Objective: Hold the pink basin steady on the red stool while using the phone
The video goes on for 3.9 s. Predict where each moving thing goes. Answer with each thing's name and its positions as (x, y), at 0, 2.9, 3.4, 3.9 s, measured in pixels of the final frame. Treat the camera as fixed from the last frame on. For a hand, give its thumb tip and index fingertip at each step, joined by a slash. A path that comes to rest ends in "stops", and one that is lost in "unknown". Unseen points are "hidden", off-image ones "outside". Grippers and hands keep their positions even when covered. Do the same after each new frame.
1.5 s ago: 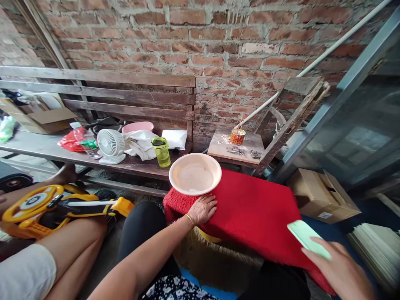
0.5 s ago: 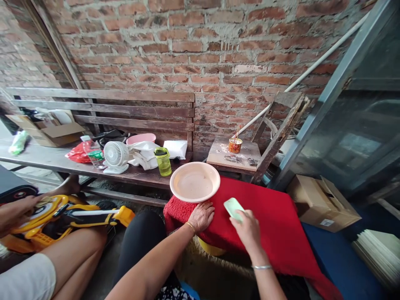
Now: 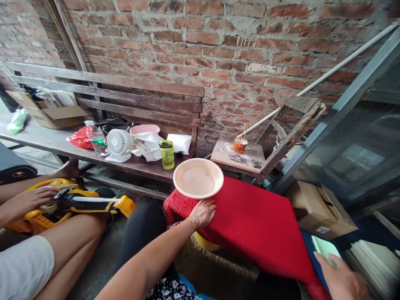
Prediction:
light green scrub brush: hidden (228, 181) (308, 213) (252, 195)

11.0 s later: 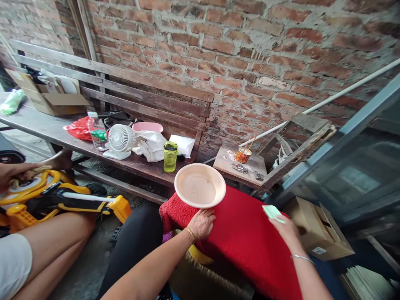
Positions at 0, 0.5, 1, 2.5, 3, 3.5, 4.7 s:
light green scrub brush: (274, 214) (278, 220) (251, 203) (329, 270) (233, 204) (306, 249) (290, 236)
right hand: (272, 218)/(274, 218) (277, 225)/(278, 225) (249, 208)/(252, 205) (325, 267)/(328, 269) (234, 210)/(234, 204) (303, 246)/(306, 254) (282, 236)/(281, 233)

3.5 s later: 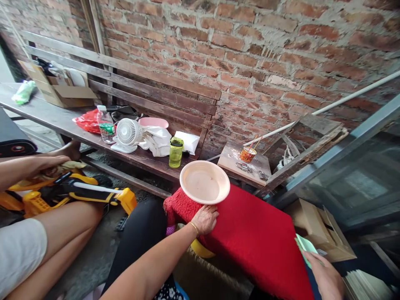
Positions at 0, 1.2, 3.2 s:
light green scrub brush: (308, 250) (292, 237) (250, 240)
right hand: (305, 247)/(307, 255) (283, 236)/(283, 233) (247, 245)/(248, 240)

